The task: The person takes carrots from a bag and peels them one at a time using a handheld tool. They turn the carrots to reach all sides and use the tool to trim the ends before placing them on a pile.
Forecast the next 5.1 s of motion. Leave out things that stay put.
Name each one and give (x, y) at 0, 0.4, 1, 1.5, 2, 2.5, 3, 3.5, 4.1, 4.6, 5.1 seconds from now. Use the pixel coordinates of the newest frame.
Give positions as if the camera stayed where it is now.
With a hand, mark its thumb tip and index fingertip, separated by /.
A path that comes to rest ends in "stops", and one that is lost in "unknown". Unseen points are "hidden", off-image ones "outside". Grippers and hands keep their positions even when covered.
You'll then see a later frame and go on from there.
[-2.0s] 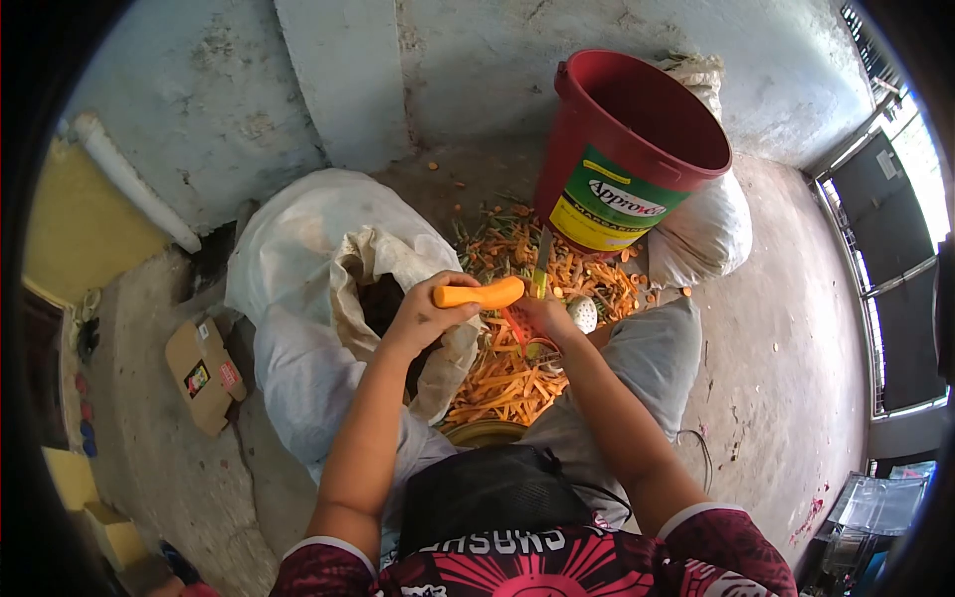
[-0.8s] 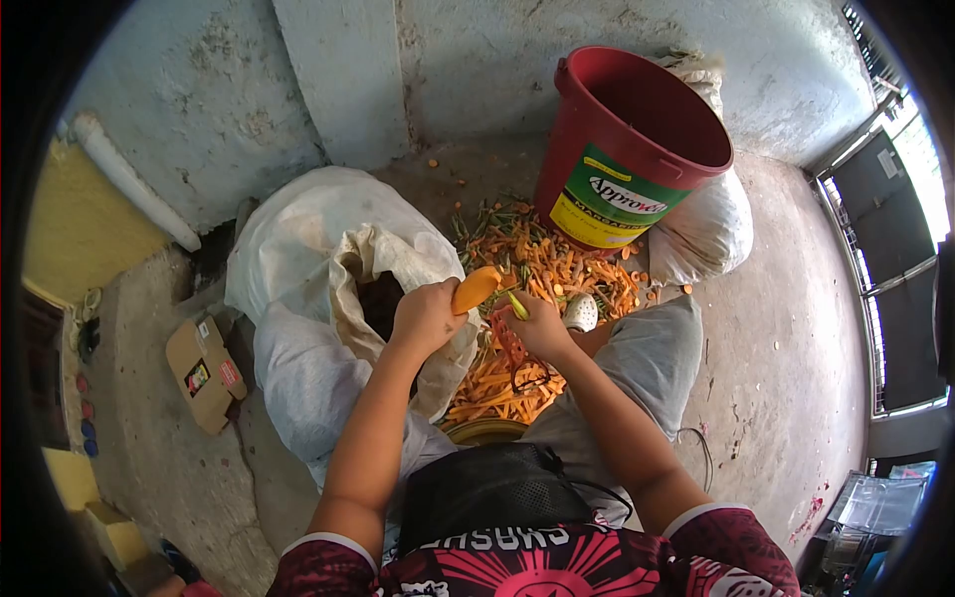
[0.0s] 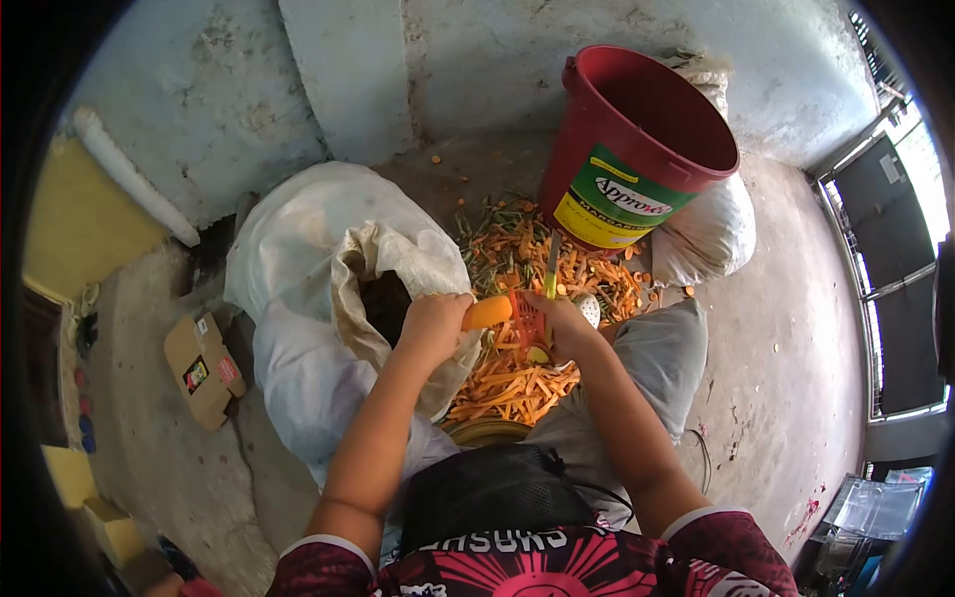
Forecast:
peeled orange carrot: (479, 313) (509, 292) hidden hidden hidden hidden hidden hidden hidden hidden hidden
large tapered carrot: hidden hidden hidden hidden hidden hidden hidden hidden hidden (391, 320) (385, 272)
yellow-handled knife: (551, 275) (568, 261) (609, 198) (572, 183) (579, 178) (581, 175) (582, 178) (576, 182) (576, 182) (582, 171) (574, 208)
orange-red plastic peeler: (527, 318) (557, 307) (581, 224) (555, 205) (559, 201) (559, 200) (562, 200) (557, 203) (557, 202) (561, 193) (555, 237)
left hand: (463, 331)/(464, 310) (463, 327)/(455, 300) (421, 341)/(422, 335) (380, 296)/(384, 302) (357, 276)/(355, 284) (355, 277)/(353, 284) (346, 278)/(343, 285) (345, 275)/(341, 282) (349, 268)/(343, 276) (405, 310)/(387, 314) (379, 303)/(343, 272)
right hand: (530, 292)/(518, 298) (548, 281)/(541, 285) (592, 192)/(590, 206) (555, 183)/(559, 188) (562, 180)/(563, 186) (562, 180)/(562, 187) (566, 179)/(568, 186) (560, 181)/(564, 187) (559, 182)/(564, 187) (566, 171)/(572, 182) (556, 214)/(558, 225)

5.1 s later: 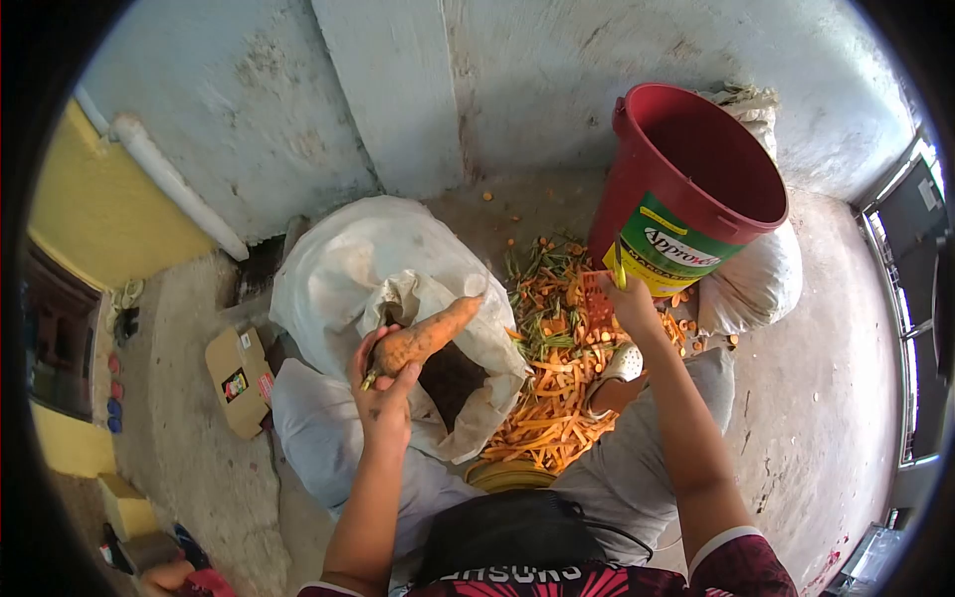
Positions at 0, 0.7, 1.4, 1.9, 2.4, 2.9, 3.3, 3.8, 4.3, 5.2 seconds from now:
large tapered carrot: (424, 336) (499, 331) (461, 365) (507, 371) (507, 366) (509, 370) (475, 359) (493, 370) (530, 388) (525, 394)
yellow-handled knife: (619, 270) (567, 351) (566, 345) (543, 377) (535, 372) (542, 369) (553, 360) (569, 345) (610, 308) (561, 327)
orange-red plastic peeler: (598, 300) (549, 387) (553, 385) (555, 414) (541, 412) (544, 409) (541, 415) (536, 385) (589, 341) (533, 354)
left hand: (416, 367)/(383, 332) (479, 353)/(461, 310) (451, 325)/(440, 312) (521, 386)/(489, 321) (518, 381)/(487, 318) (527, 381)/(501, 321) (479, 348)/(471, 319) (448, 343)/(466, 350) (521, 371)/(538, 381) (519, 359)/(543, 366)
right hand: (601, 276)/(602, 288) (549, 365)/(547, 374) (553, 361)/(551, 374) (543, 393)/(554, 397) (533, 389)/(543, 389) (540, 388)/(550, 394) (529, 398)/(528, 410) (544, 356)/(533, 357) (601, 321)/(605, 329) (547, 332)/(556, 339)

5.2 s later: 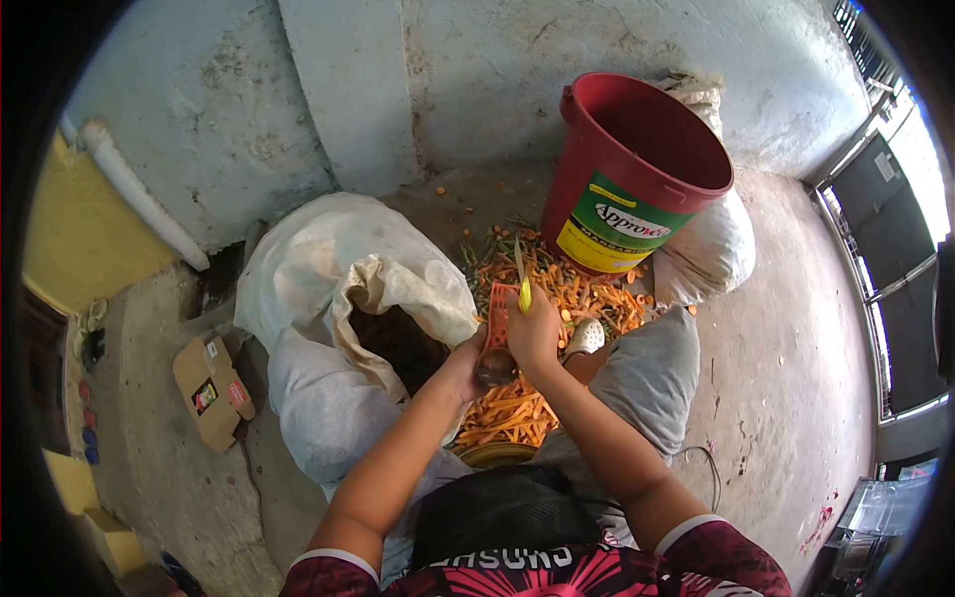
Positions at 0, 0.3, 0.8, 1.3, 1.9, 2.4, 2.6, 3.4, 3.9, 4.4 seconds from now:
yellow-handled knife: (524, 287) (526, 262) (580, 253) (533, 295) (575, 283) (536, 291) (601, 247) (566, 266) (532, 292) (581, 256)
orange-red plastic peeler: (500, 315) (507, 296) (545, 270) (505, 323) (538, 301) (511, 316) (575, 269) (539, 284) (499, 316) (554, 275)
left hand: (486, 324)/(511, 330) (485, 329)/(507, 339) (485, 315)/(505, 330) (489, 331)/(513, 335) (487, 330)/(505, 337) (492, 333)/(516, 345) (504, 346)/(521, 357) (495, 337)/(515, 354) (484, 323)/(505, 333) (492, 335)/(510, 350)
right hand: (512, 292)/(520, 300) (522, 280)/(528, 278) (561, 250)/(560, 257) (519, 298)/(525, 301) (555, 281)/(554, 285) (530, 294)/(540, 292) (593, 256)/(601, 256) (554, 270)/(557, 274) (514, 293)/(518, 293) (572, 257)/(576, 264)

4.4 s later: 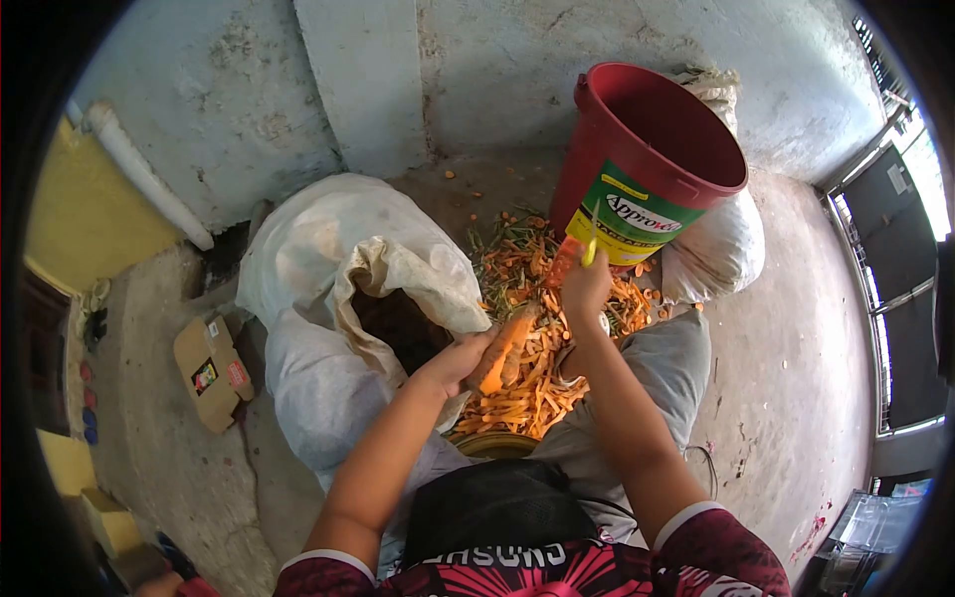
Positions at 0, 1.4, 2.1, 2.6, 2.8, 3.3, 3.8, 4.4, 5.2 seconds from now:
yellow-handled knife: (591, 246) (527, 276) (532, 288) (613, 242) (553, 277) (608, 241) (532, 283) (525, 291) (594, 251)
orange-red plastic peeler: (563, 264) (501, 305) (498, 305) (581, 256) (512, 293) (579, 257) (503, 301) (494, 308) (558, 272)
left hand: (496, 324)/(514, 340) (490, 311)/(514, 323) (484, 310)/(505, 318) (493, 319)/(513, 336) (485, 310)/(507, 323) (500, 329)/(521, 349) (492, 318)/(512, 330) (485, 316)/(504, 323) (489, 309)/(504, 322)
right hand: (581, 247)/(585, 254) (516, 280)/(526, 278) (513, 283)/(519, 279) (597, 242)/(598, 245) (530, 272)/(533, 268) (592, 242)/(597, 244) (519, 281)/(527, 274) (511, 286)/(515, 280) (574, 250)/(573, 254)

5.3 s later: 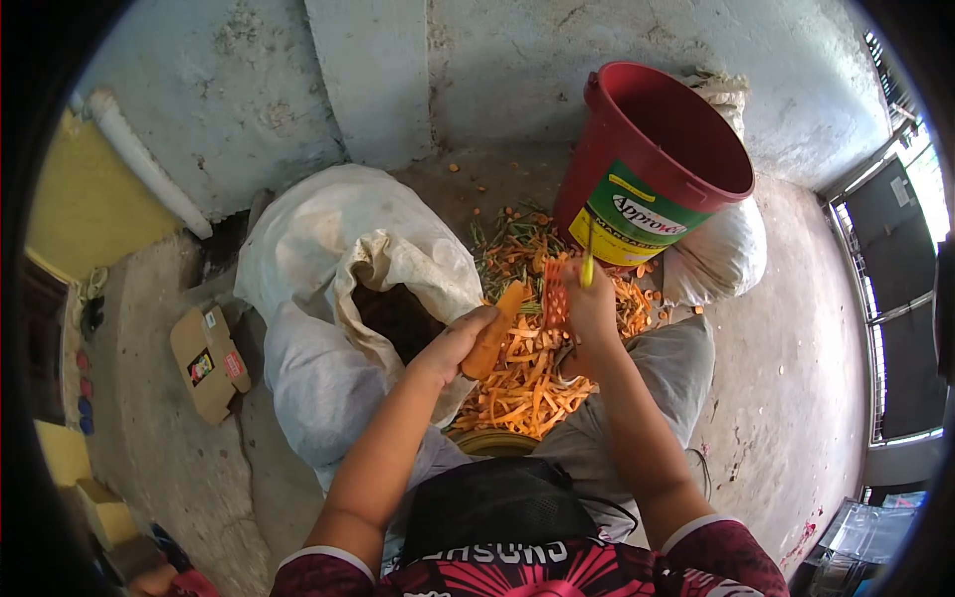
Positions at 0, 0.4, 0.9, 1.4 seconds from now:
large tapered carrot: (492, 333) (498, 338) (498, 319) (482, 312)
yellow-handled knife: (588, 261) (549, 315) (542, 326) (545, 308)
orange-red plastic peeler: (555, 294) (542, 350) (544, 364) (539, 347)
left hand: (490, 305)/(505, 315) (510, 330)/(511, 317) (508, 340)/(496, 316) (493, 332)/(477, 312)
right hand: (566, 268)/(567, 270) (549, 331)/(554, 321) (540, 340)/(543, 339) (543, 327)/(550, 325)

